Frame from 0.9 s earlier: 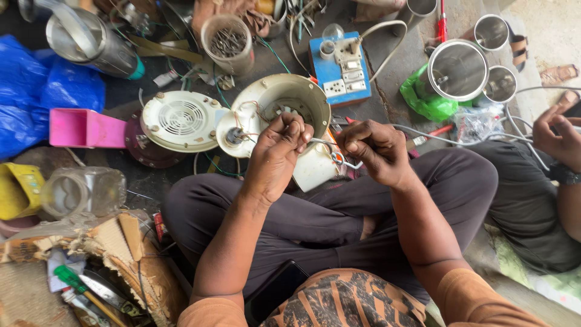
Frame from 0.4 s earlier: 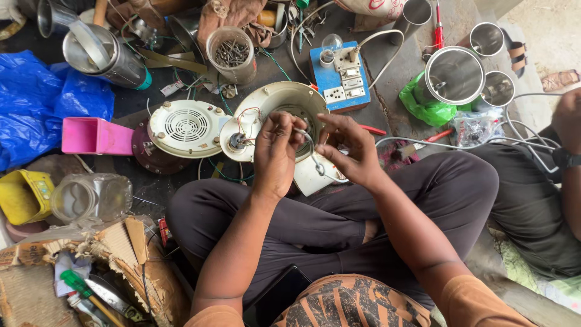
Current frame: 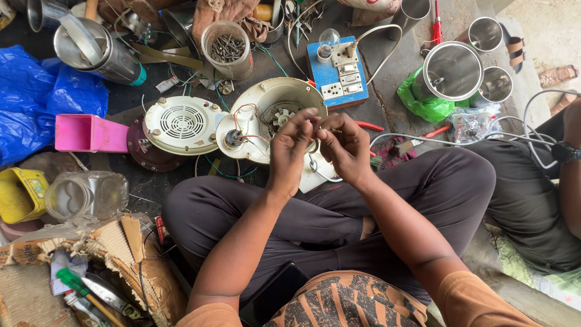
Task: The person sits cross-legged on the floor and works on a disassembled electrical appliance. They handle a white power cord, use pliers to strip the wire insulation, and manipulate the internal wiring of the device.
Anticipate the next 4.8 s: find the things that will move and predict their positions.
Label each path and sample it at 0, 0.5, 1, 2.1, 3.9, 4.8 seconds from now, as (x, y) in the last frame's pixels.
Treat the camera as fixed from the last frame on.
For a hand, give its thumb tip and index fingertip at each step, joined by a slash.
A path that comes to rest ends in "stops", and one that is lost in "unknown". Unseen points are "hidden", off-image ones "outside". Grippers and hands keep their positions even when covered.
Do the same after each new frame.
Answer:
white power cord: (314, 166) (313, 164) (314, 157) (314, 164) (334, 163) (315, 134)
left hand: (305, 127)/(314, 118) (290, 125)/(304, 134) (297, 127)/(296, 147) (274, 116)/(276, 135) (276, 72)/(290, 73) (295, 72)/(314, 69)
right hand: (321, 133)/(322, 132) (307, 146)/(310, 148) (319, 160)/(317, 157) (347, 128)/(348, 121) (326, 67)/(327, 88) (318, 88)/(317, 93)

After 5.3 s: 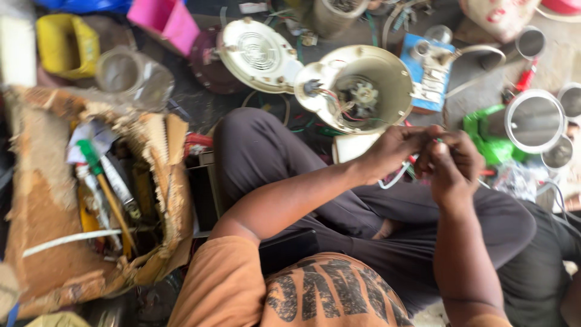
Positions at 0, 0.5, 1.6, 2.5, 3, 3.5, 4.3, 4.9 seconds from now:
white power cord: (395, 178) (403, 159) (405, 154) (401, 151) (399, 152) (397, 139) (409, 158) (428, 167)
left hand: (429, 133)/(447, 140) (402, 131)/(406, 148) (413, 132)/(424, 145) (403, 125)/(405, 140) (399, 122)/(399, 137) (397, 113)/(397, 130) (402, 136)/(412, 146) (384, 155)/(376, 178)
right hand: (441, 144)/(435, 149) (402, 172)/(405, 173) (410, 155)/(410, 158) (400, 164)/(402, 160) (400, 160)/(403, 158) (394, 161)/(404, 157) (413, 162)/(427, 152) (411, 197)/(408, 202)

